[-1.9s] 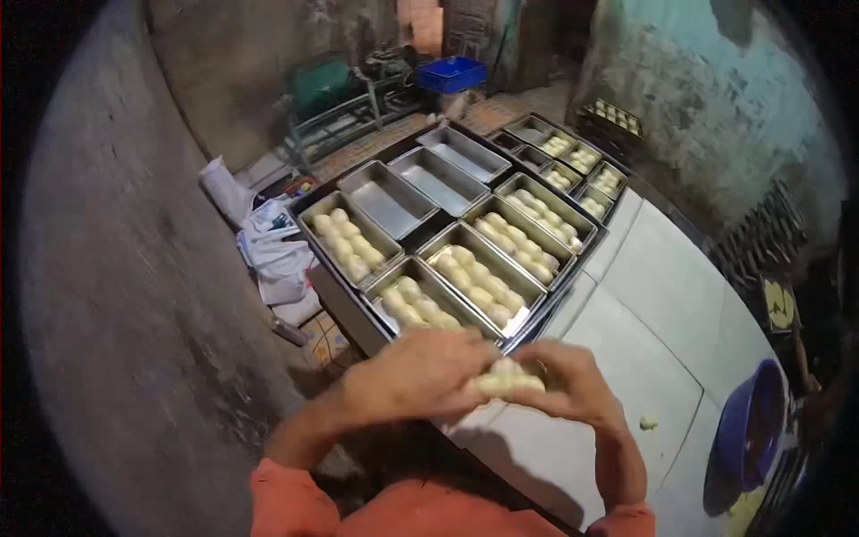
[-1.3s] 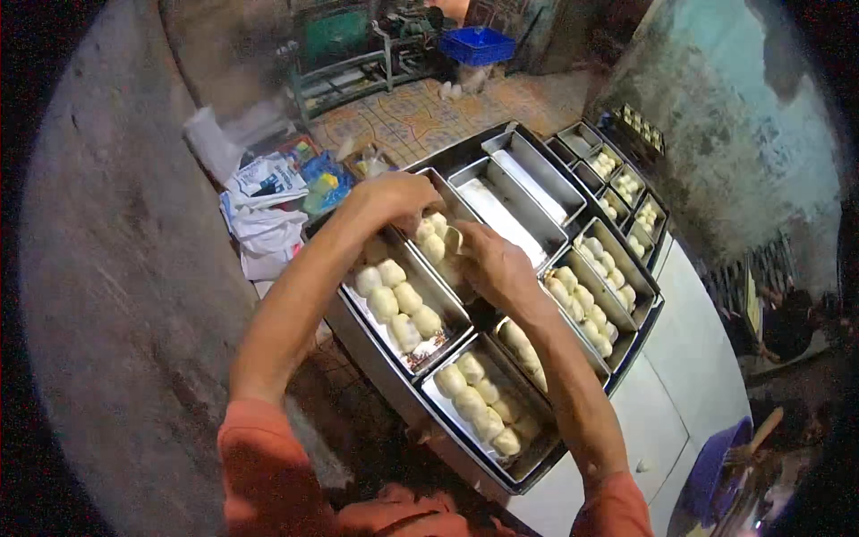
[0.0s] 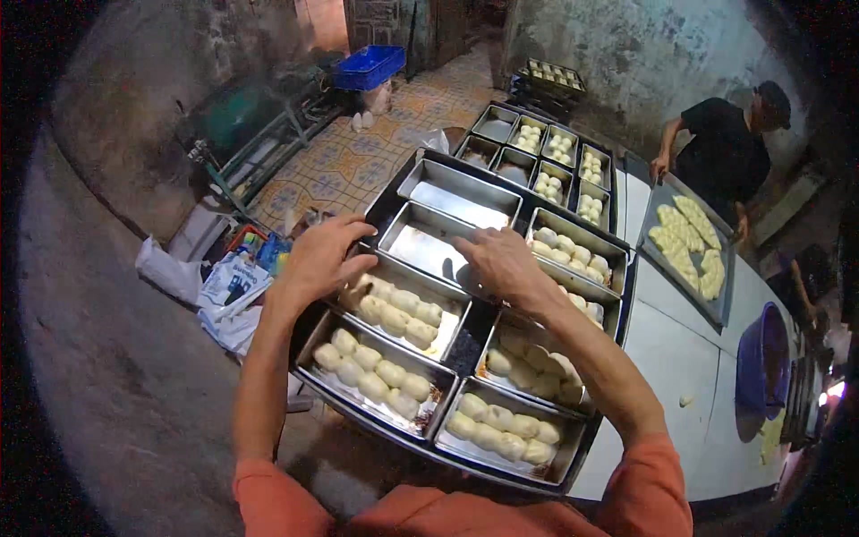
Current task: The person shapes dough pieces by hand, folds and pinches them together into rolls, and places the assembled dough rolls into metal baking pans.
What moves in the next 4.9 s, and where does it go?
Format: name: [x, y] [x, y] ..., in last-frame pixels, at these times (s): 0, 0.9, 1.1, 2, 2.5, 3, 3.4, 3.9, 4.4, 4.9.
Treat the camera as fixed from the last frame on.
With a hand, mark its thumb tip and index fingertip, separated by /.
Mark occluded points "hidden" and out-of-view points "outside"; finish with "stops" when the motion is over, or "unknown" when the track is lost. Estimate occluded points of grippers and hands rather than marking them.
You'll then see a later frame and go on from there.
large dough clump: hidden hidden hidden hidden hidden [761, 416] [756, 427] [731, 413] [605, 381] [626, 384]
lumpy dough strip: hidden hidden hidden hidden hidden [760, 442] [748, 447] [732, 428] [670, 368] [680, 374]
left hand: [367, 258]/[363, 228] [291, 293]/[291, 261] [333, 328]/[328, 289] [670, 478]/[669, 471] [736, 449]/[734, 443] [763, 424]/[767, 408] [760, 432]/[759, 424] [741, 413]/[739, 407] [614, 396]/[591, 381] [682, 390]/[687, 361]
right hand: [468, 256]/[466, 247] [577, 293]/[592, 300] [650, 382]/[649, 385] [688, 485]/[684, 487] [742, 472]/[741, 475] [756, 442]/[764, 444] [741, 452]/[743, 452] [727, 431]/[732, 419] [678, 380]/[677, 358] [711, 371]/[698, 367]

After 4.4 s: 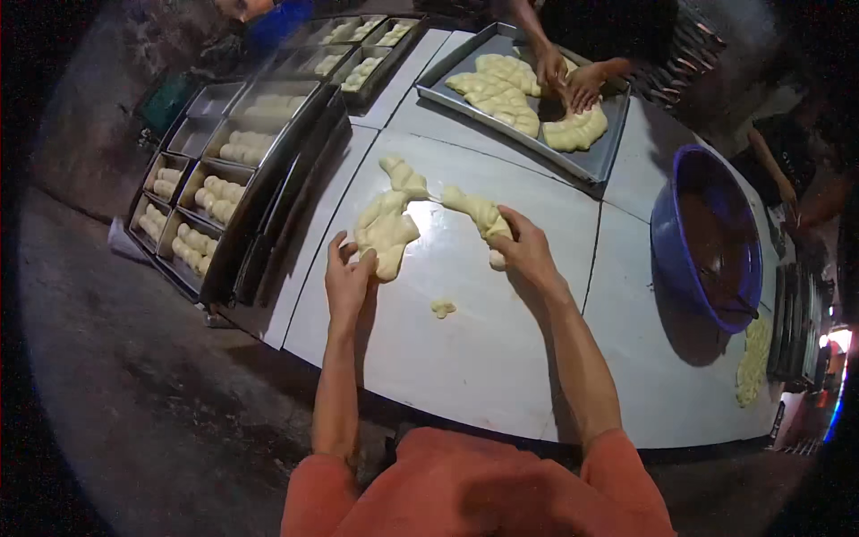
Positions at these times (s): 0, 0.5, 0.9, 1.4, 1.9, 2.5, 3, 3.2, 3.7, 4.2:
lumpy dough strip: [483, 217] [488, 221] [492, 242] [461, 228] [514, 306] [532, 325] [539, 331] [525, 320] [514, 314] [509, 319]
small dough piece: hidden [542, 240] [585, 280] [558, 302] stops
small dough piece: hidden hidden hidden hidden hidden [565, 345] [558, 342] [606, 352] [579, 275] [579, 275]
small oval dough piece: hidden [456, 198] [456, 198] [457, 200] [506, 259] stops
left hand: [373, 245]/[350, 229] [501, 248]/[494, 201] [480, 240]/[480, 221] [466, 244]/[448, 206] [468, 283]/[469, 266] [497, 306]/[503, 293] [535, 328]/[539, 313] [525, 320]/[517, 313] [527, 318]/[518, 315] [514, 330]/[509, 318]
right hand: [496, 234]/[502, 206] [555, 221]/[535, 217] [595, 284]/[583, 284] [468, 236]/[473, 214] [547, 296]/[541, 287] [563, 337]/[567, 325] [563, 343]/[571, 329] [603, 352]/[611, 337] [584, 300]/[606, 268] [561, 323]/[552, 316]

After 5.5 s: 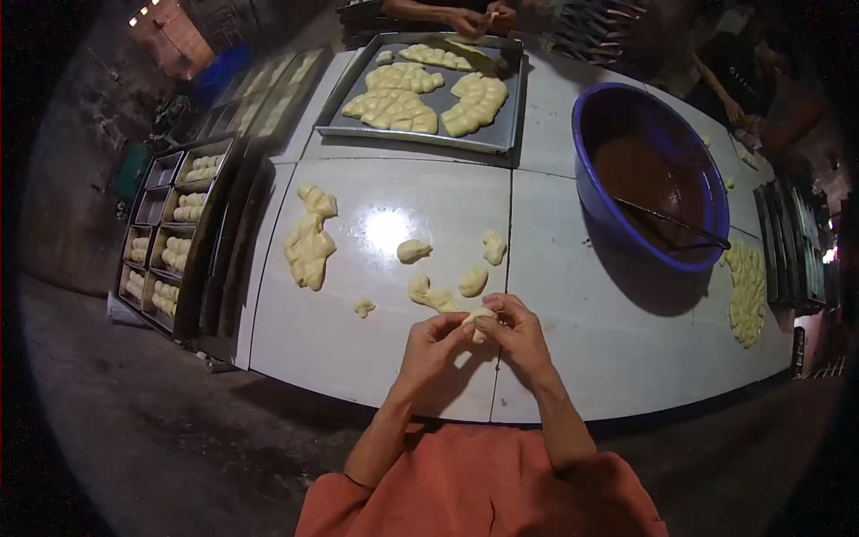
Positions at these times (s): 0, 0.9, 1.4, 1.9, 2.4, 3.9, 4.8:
small dough piece: [479, 324] [605, 254] [614, 228] [628, 210] [522, 270] [441, 348] hidden
small dough piece: [472, 281] [472, 281] [472, 281] [472, 281] [472, 281] [472, 281] [485, 293]
left hand: [472, 323]/[474, 314] [582, 320]/[559, 255] [526, 305]/[524, 288] [568, 266]/[572, 261] [500, 270]/[507, 265] [431, 329]/[433, 320] [476, 293]/[476, 288]
right hand: [482, 315]/[480, 306] [628, 240]/[618, 228] [610, 220]/[613, 221] [634, 186]/[627, 187] [518, 288]/[530, 253] [443, 353]/[444, 337] [491, 283]/[482, 275]

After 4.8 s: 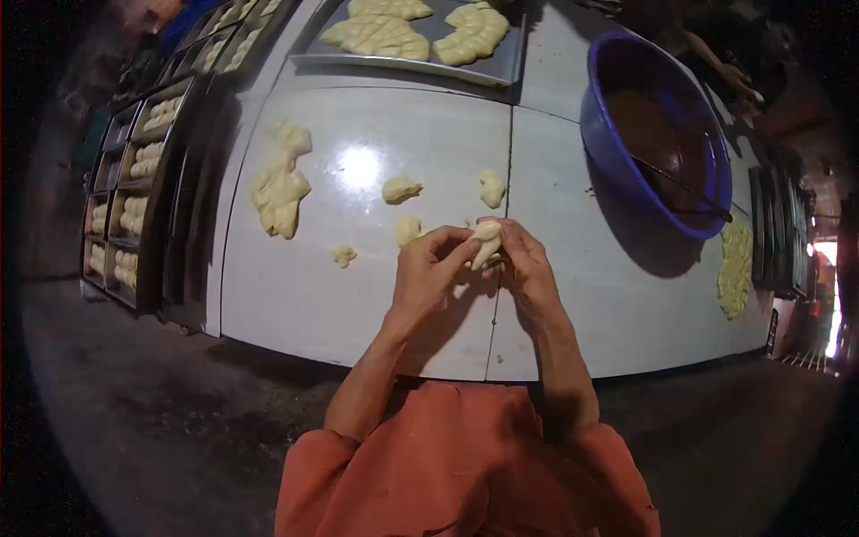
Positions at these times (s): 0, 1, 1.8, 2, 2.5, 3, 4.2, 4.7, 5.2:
lumpy dough strip: [409, 232] [409, 232] [409, 232] [409, 232] [409, 232] [409, 232] [409, 232] [434, 246] [467, 206]
small dough piece: [486, 243] [660, 159] [627, 171] [568, 197] [477, 212] [456, 229] [427, 297] [413, 300] [413, 300]
small dough piece: [493, 188] [493, 188] [493, 188] [493, 188] [493, 188] [493, 188] [493, 188] [500, 188] [525, 223]
left hand: [477, 243]/[475, 236] [555, 250]/[543, 212] [581, 195]/[584, 192] [540, 188]/[555, 190] [472, 208]/[473, 200] [456, 225]/[460, 213] [437, 310]/[427, 275] [435, 260]/[423, 222] [472, 215]/[470, 185]
right hand: [495, 232]/[483, 222] [660, 152]/[654, 147] [637, 147]/[628, 143] [586, 184]/[579, 169] [479, 221]/[481, 210] [464, 238]/[468, 222] [444, 279]/[444, 272] [494, 183]/[495, 172] [533, 216]/[523, 208]

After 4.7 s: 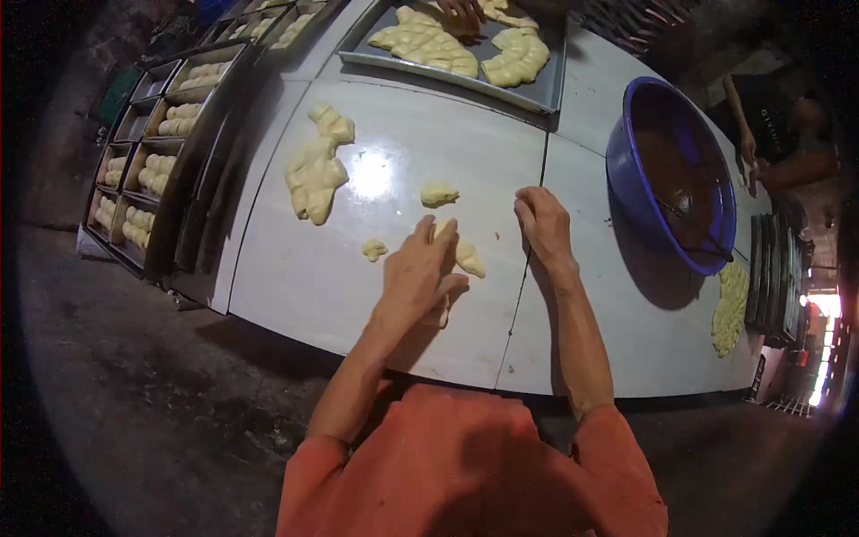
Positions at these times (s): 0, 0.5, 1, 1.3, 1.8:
lumpy dough strip: [463, 254] [497, 221] stops
small dough piece: [528, 208] [549, 244] [535, 257] [576, 258] [666, 199]
left hand: [461, 268]/[455, 230] [500, 230]/[500, 202] [530, 255]/[524, 246] [586, 264]/[575, 211] [552, 283]/[542, 224]
right hand: [523, 203]/[525, 192] [559, 238]/[547, 230] [539, 251]/[542, 249] [575, 251]/[575, 246] [668, 184]/[667, 181]

